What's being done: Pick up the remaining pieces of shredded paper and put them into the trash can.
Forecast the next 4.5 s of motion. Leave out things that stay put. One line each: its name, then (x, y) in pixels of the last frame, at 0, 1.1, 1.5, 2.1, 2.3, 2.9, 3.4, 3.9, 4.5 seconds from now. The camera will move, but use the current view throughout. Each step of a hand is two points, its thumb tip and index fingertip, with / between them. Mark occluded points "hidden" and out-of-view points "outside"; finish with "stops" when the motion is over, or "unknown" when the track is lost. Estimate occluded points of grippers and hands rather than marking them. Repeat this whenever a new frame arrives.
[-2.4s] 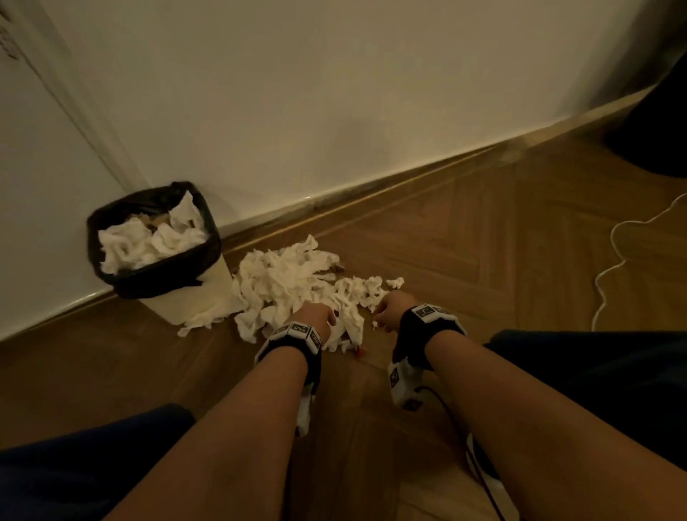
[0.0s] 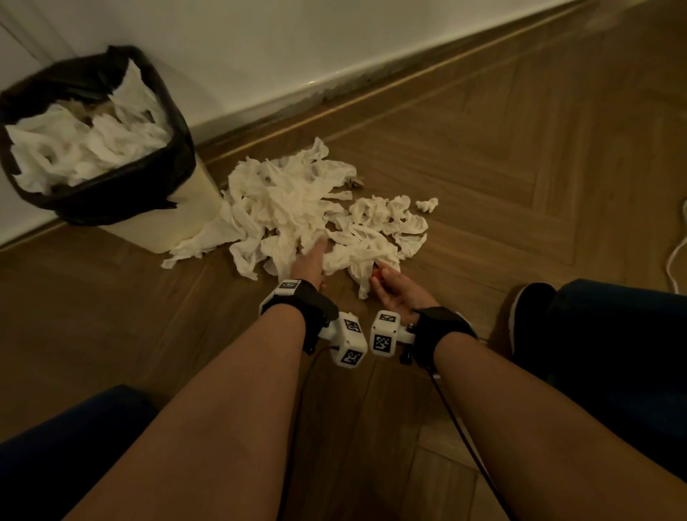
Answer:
small red scrap: (378, 275) (241, 122) (122, 113) (131, 126) (134, 130) (141, 141) stops
small wad of white paper: (337, 258) (117, 50) (27, 122) (68, 146) (75, 147) (96, 152) stops
long strip of white paper: (204, 240) (204, 240) (204, 240) (204, 240) (204, 240) (209, 238) (213, 237) (223, 230) (207, 202)
left hand: (324, 234)/(317, 253) (92, 38)/(94, 29) (20, 115)/(25, 114) (104, 173)/(110, 169) (99, 157)/(85, 127) (205, 223)/(211, 227) (210, 262)/(217, 248) (220, 249)/(222, 246) (172, 195)/(183, 198)
right hand: (380, 271)/(378, 262) (245, 125)/(241, 114) (120, 116)/(124, 110) (106, 154)/(137, 159) (125, 141)/(131, 141) (279, 239)/(281, 230) (284, 280)/(279, 266) (295, 271)/(288, 255) (306, 187)/(297, 190)

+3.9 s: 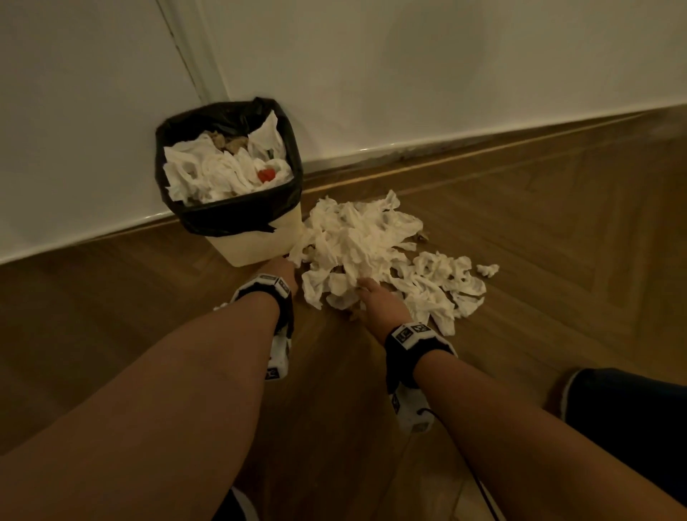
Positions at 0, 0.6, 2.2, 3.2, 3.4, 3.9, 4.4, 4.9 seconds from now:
long strip of white paper: (294, 256) (301, 232) (248, 167) (200, 146) (225, 170) stops
left hand: (293, 274)/(293, 270) (287, 223)/(289, 226) (205, 160)/(215, 142) (206, 155)/(211, 170) (239, 188)/(225, 218) (234, 301)/(231, 301) (230, 321)/(229, 317) (257, 310)/(259, 314)
right hand: (359, 307)/(353, 291) (404, 238)/(396, 239) (267, 156)/(271, 164) (239, 173)/(245, 180) (286, 183)/(277, 180) (344, 311)/(344, 301) (351, 339)/(350, 323) (358, 332)/(357, 325)

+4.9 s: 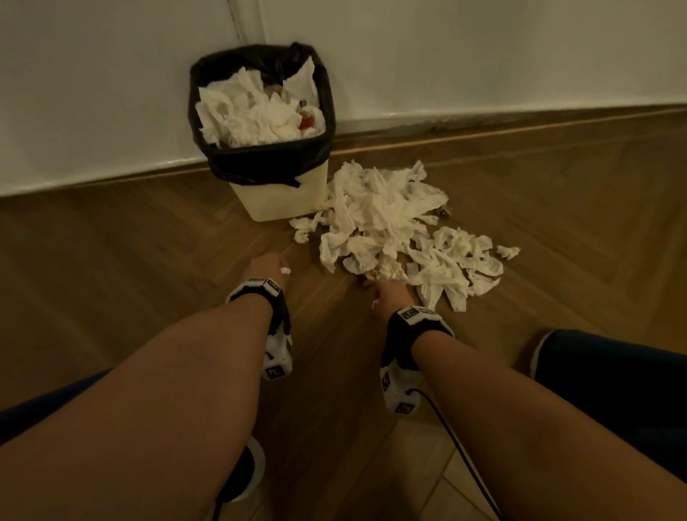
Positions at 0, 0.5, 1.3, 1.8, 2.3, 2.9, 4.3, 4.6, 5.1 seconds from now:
small crumpled paper scrap: (376, 304) (428, 202) (250, 35) (270, 44) hidden hidden hidden hidden hidden
small white paper scrap: (286, 271) (323, 196) (243, 73) (265, 82) hidden hidden hidden hidden hidden
handful of white paper strips: hidden hidden hidden hidden hidden hidden (369, 230) (375, 244) (378, 227)
left hand: (281, 264)/(282, 269) (326, 195)/(326, 185) (237, 87)/(240, 57) (262, 83)/(256, 44) (351, 173)/(356, 175) (345, 226)/(353, 210) (354, 216)/(356, 229) (385, 222)/(365, 219) (363, 222)/(367, 209)
right hand: (377, 297)/(376, 292) (396, 206)/(390, 197) (305, 75)/(296, 64) (304, 73)/(309, 44) (404, 167)/(389, 164) (399, 238)/(378, 234) (418, 246)/(410, 228) (416, 251)/(405, 243) (420, 250)/(418, 244)

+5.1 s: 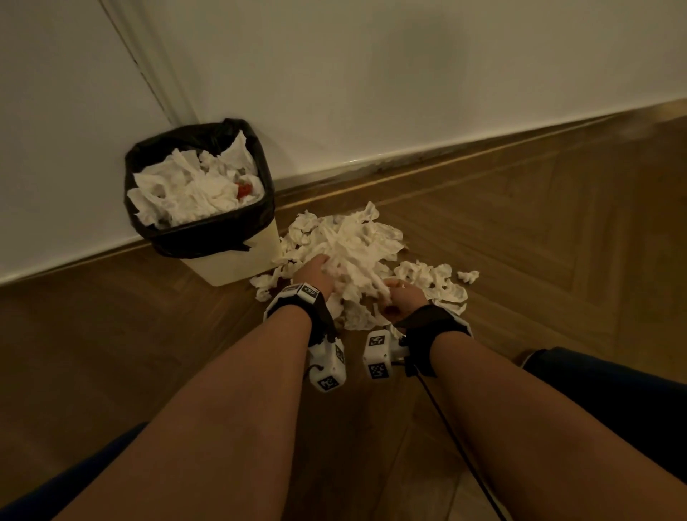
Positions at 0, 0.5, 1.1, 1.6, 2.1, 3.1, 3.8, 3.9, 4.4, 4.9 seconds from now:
handful of white paper strips: (339, 274) (308, 254) (167, 118) (148, 109) (182, 149) stops
twisted piece of white paper: (379, 287) (363, 267) (316, 148) (229, 132) (223, 140) stops
left hand: (323, 272)/(326, 257) (316, 255)/(302, 255) (118, 105)/(131, 116) (136, 110)/(150, 116) (208, 184)/(196, 162) (342, 265)/(352, 267) (359, 252)/(362, 239) (359, 248)/(360, 242) (338, 218)/(336, 225) (325, 249)/(338, 232)
right hand: (385, 289)/(383, 282) (367, 259)/(369, 257) (325, 124)/(311, 128) (223, 123)/(227, 123) (232, 161)/(227, 155) (402, 248)/(389, 249) (413, 301)/(411, 293) (421, 291)/(416, 289) (429, 263)/(421, 266) (412, 257)/(403, 258)

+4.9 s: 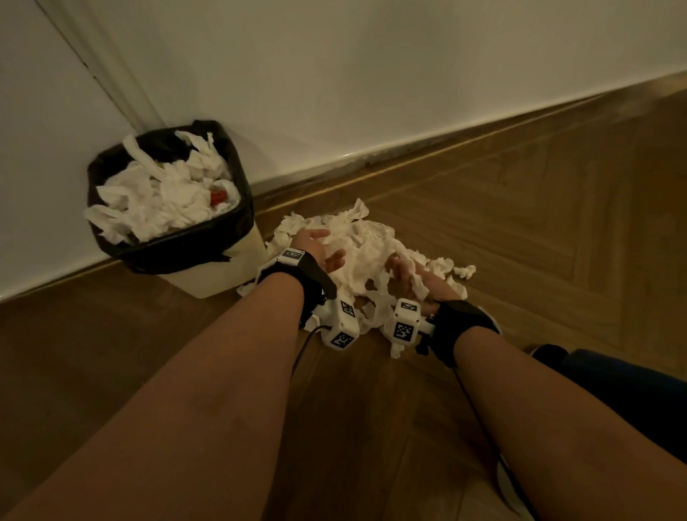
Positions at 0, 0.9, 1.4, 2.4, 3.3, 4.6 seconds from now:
crumpled clump of white paper: (413, 274) (321, 141) (196, 126) hidden (182, 153) (182, 153)
left hand: (312, 253)/(325, 233) (256, 59)/(267, 67) (130, 155)/(140, 137) (172, 94)/(180, 105) (355, 284)/(360, 273) (327, 257)/(330, 258)
right hand: (404, 257)/(394, 258) (325, 134)/(329, 122) (200, 134)/(207, 125) (208, 104)/(216, 129) (409, 280)/(403, 281) (393, 298)/(385, 297)

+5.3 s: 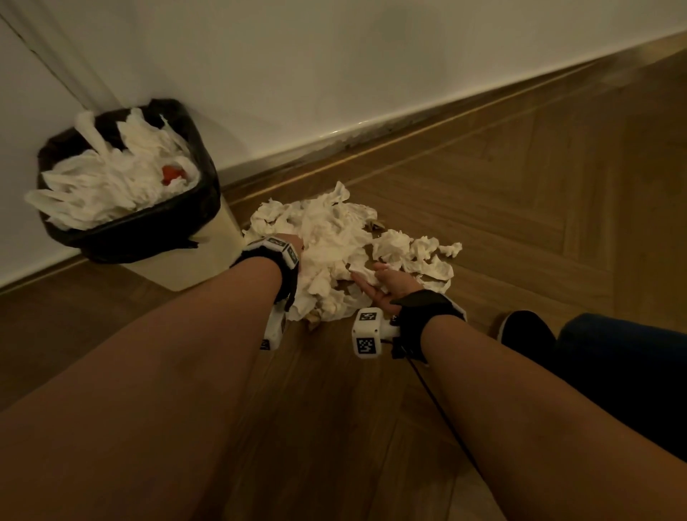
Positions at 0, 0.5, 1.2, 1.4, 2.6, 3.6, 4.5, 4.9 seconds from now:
bunch of torn white paper: (305, 238) (300, 198) (291, 142) (244, 99) (143, 170) (135, 152) stops
left hand: (297, 278)/(288, 265) (308, 201)/(305, 198) (255, 125)/(264, 125) (211, 88)/(210, 65) (99, 168)/(107, 153) (285, 288)/(282, 265) (272, 300)/(266, 293) (265, 272)/(246, 288)
right hand: (371, 273)/(368, 266) (358, 235)/(352, 228) (313, 176)/(301, 170) (249, 128)/(263, 110) (146, 142)/(162, 151) (351, 295)/(359, 283) (339, 303)/(340, 301) (344, 277)/(349, 290)

